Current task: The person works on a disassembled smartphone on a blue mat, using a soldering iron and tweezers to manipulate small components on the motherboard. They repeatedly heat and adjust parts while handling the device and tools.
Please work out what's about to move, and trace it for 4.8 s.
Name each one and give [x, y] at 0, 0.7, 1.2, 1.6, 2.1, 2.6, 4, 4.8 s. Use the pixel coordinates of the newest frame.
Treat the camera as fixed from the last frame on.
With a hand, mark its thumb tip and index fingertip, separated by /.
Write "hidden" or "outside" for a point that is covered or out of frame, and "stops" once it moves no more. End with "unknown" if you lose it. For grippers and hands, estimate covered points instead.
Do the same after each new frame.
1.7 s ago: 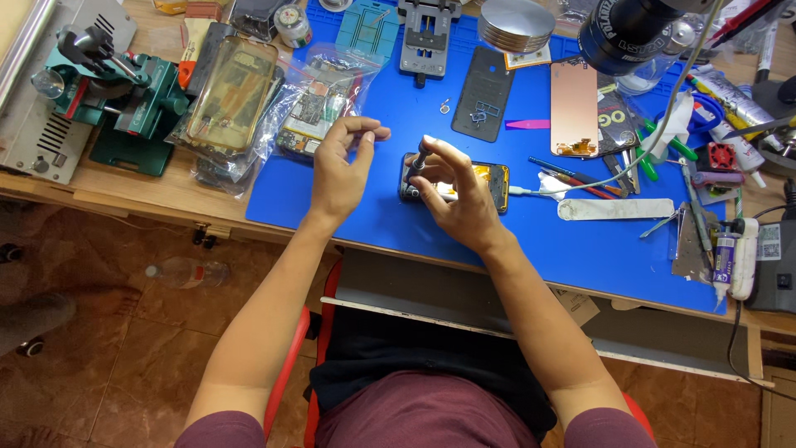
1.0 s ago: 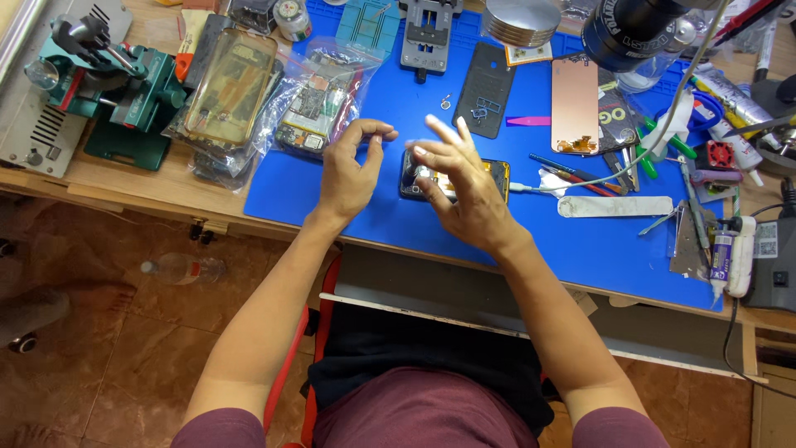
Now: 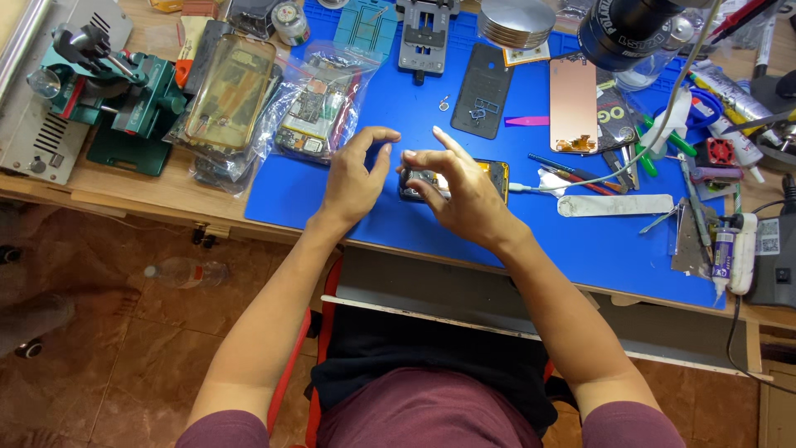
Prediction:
grey precision screwdriver: [407, 169] [419, 170] [534, 113] [541, 115] [538, 117] [471, 114] [412, 125] [411, 126]
left hand: [386, 145]/[400, 135] [405, 173]/[407, 135] [456, 129]/[458, 126] [477, 125]/[473, 121] [458, 123]/[454, 112] [421, 148]/[413, 136] [390, 155]/[403, 137] [392, 156]/[403, 138]
right hand: [405, 183]/[409, 164] [416, 181]/[424, 150] [525, 129]/[541, 89] [532, 132]/[550, 90] [524, 132]/[549, 89] [456, 131]/[507, 80] [413, 132]/[408, 97] [411, 133]/[410, 106]

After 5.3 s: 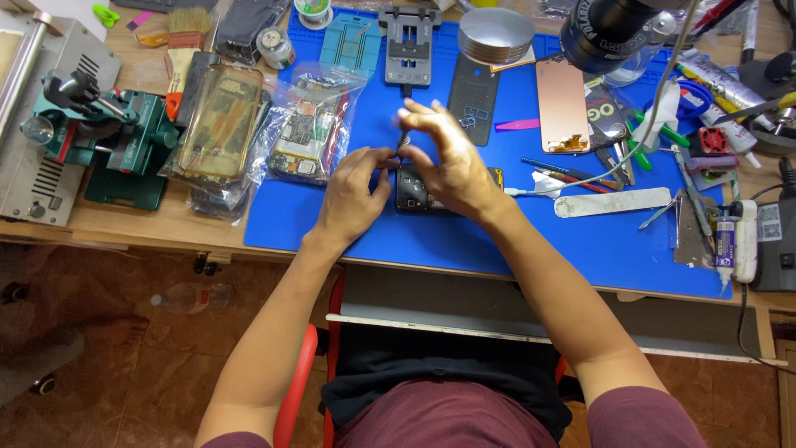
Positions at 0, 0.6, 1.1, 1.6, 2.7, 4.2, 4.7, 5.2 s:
grey precision screwdriver: [403, 137] [514, 118] [533, 126] [539, 128] [531, 129] [413, 140] [397, 151] [402, 156]
left hand: [386, 172]/[394, 154] [398, 167]/[403, 154] [468, 130]/[469, 124] [466, 121]/[467, 117] [452, 119]/[461, 99] [396, 173]/[400, 151] [379, 178]/[389, 154] [375, 159]/[394, 146]
right hand: [398, 150]/[401, 120] [507, 129]/[521, 90] [523, 137]/[540, 97] [525, 137]/[542, 96] [522, 140]/[541, 99] [407, 156]/[427, 104] [397, 165]/[392, 122] [408, 159]/[401, 127]

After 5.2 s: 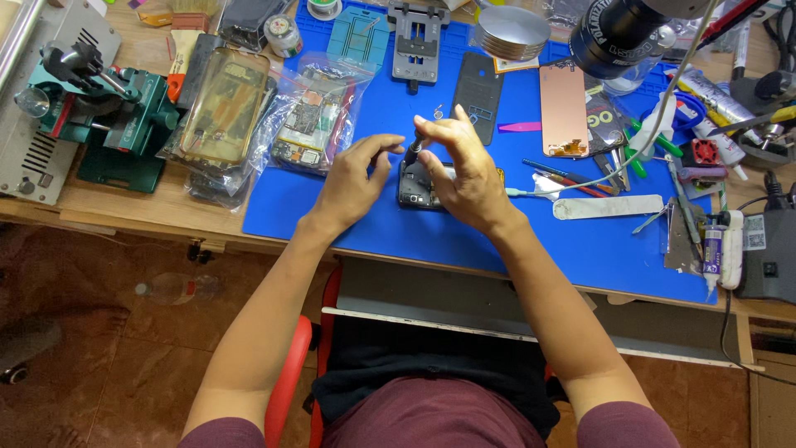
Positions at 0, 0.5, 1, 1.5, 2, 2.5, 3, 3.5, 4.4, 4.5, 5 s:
grey precision screwdriver: [414, 148] [410, 145] [411, 143] [418, 144] [416, 147] [532, 117] [539, 125] stops
left hand: [384, 151]/[404, 139] [384, 150]/[405, 140] [384, 162]/[400, 129] [385, 161]/[404, 127] [383, 165]/[403, 133] [399, 162]/[418, 135] [473, 128]/[464, 121] [456, 109]/[448, 113] [456, 116]/[458, 111] [456, 125]/[457, 121] [450, 117]/[450, 116]
right hand: [419, 152]/[415, 119] [408, 155]/[405, 123] [406, 154]/[407, 118] [408, 154]/[417, 125] [402, 156]/[412, 128] [519, 130]/[537, 88] [525, 137]/[544, 95] stops

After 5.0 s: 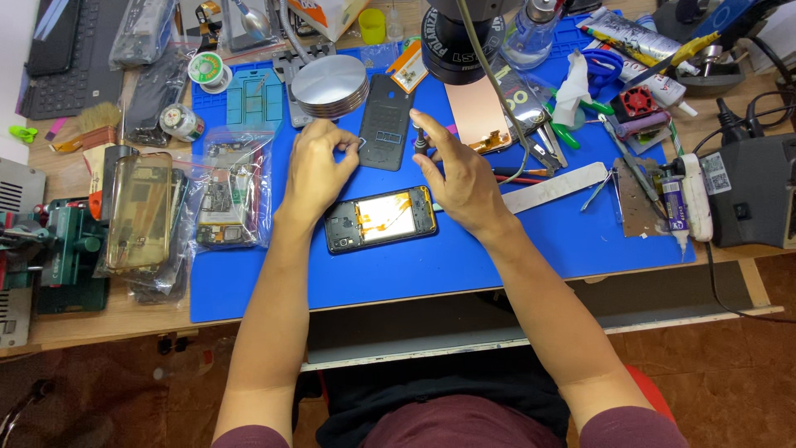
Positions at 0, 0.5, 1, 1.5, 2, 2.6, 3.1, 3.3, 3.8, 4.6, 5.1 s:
grey precision screwdriver: [422, 142] [418, 143] [449, 142] [435, 144] [460, 151] [456, 151] [430, 155] [425, 156] [418, 166] stops
left hand: [355, 148]/[355, 147] [371, 151]/[366, 151] [398, 159]/[395, 146] [400, 162]/[397, 149] [419, 185]/[417, 154] [410, 175]/[410, 151] [415, 185]/[417, 165] [412, 189]/[423, 171] [380, 156]/[389, 145] [375, 146]/[369, 141] [370, 135]/[366, 138]
right hand: [416, 158]/[412, 114] [413, 158]/[407, 115] [438, 156]/[490, 113] [429, 158]/[467, 112] [454, 164]/[506, 119] [445, 167]/[500, 125] [427, 170]/[441, 129] [421, 170]/[426, 126] [419, 172]/[412, 144] [424, 170]/[420, 144] [420, 172]/[423, 144]

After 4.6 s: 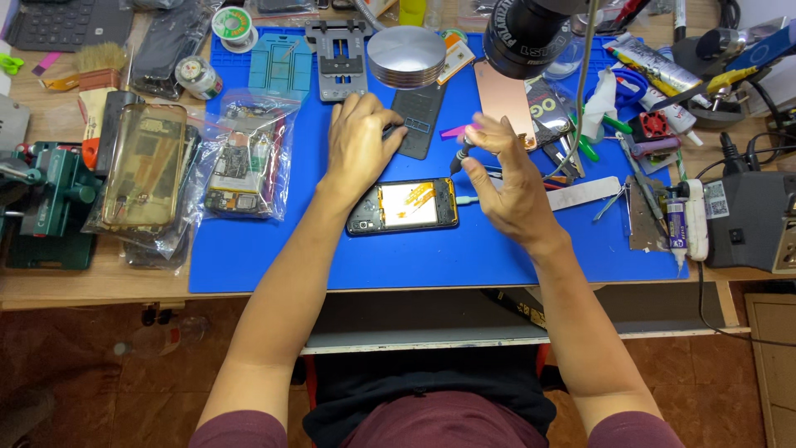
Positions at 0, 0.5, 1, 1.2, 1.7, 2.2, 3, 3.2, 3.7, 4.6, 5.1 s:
grey precision screwdriver: [461, 154] [463, 154] [462, 159] [464, 157] [466, 154] [485, 141] [490, 138] [483, 143] [482, 145] [469, 176] [470, 174]
left hand: [403, 132]/[398, 126] [401, 120]/[397, 122] [421, 121]/[415, 110] [427, 128]/[423, 118] [425, 132]/[426, 120] [426, 138]/[433, 126] [434, 140]/[437, 127] [433, 138]/[435, 127] [426, 121]/[427, 108] [392, 112]/[396, 110] [412, 124]/[412, 109]
right hand: [465, 160]/[466, 133] [458, 162]/[470, 133] [467, 166]/[469, 142] [462, 166]/[476, 137] [462, 171]/[470, 132] [476, 151]/[528, 125] [481, 150]/[531, 126] [475, 152]/[524, 128] [478, 158]/[510, 115] [470, 187]/[476, 168] [462, 190]/[477, 165]

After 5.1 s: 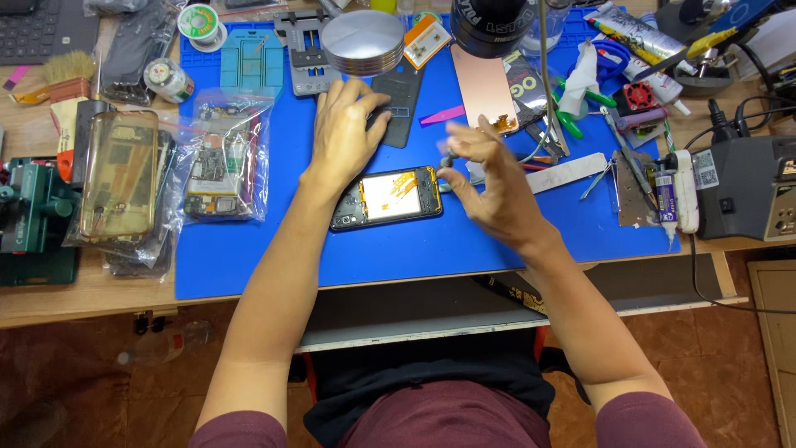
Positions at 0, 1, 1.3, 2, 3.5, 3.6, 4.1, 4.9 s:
left hand: [389, 113]/[387, 98] [381, 114]/[379, 103] [387, 113]/[383, 111] [395, 108]/[387, 100] [410, 180]/[418, 148] [411, 176]/[420, 146] [404, 152]/[411, 128] [368, 103]/[370, 92]
right hand: [441, 177]/[451, 151] [457, 164]/[447, 163] [424, 163]/[461, 160] [437, 188]/[449, 162] [443, 181]/[448, 163] [442, 174]/[447, 160] [439, 162]/[438, 149] [453, 183]/[455, 173]

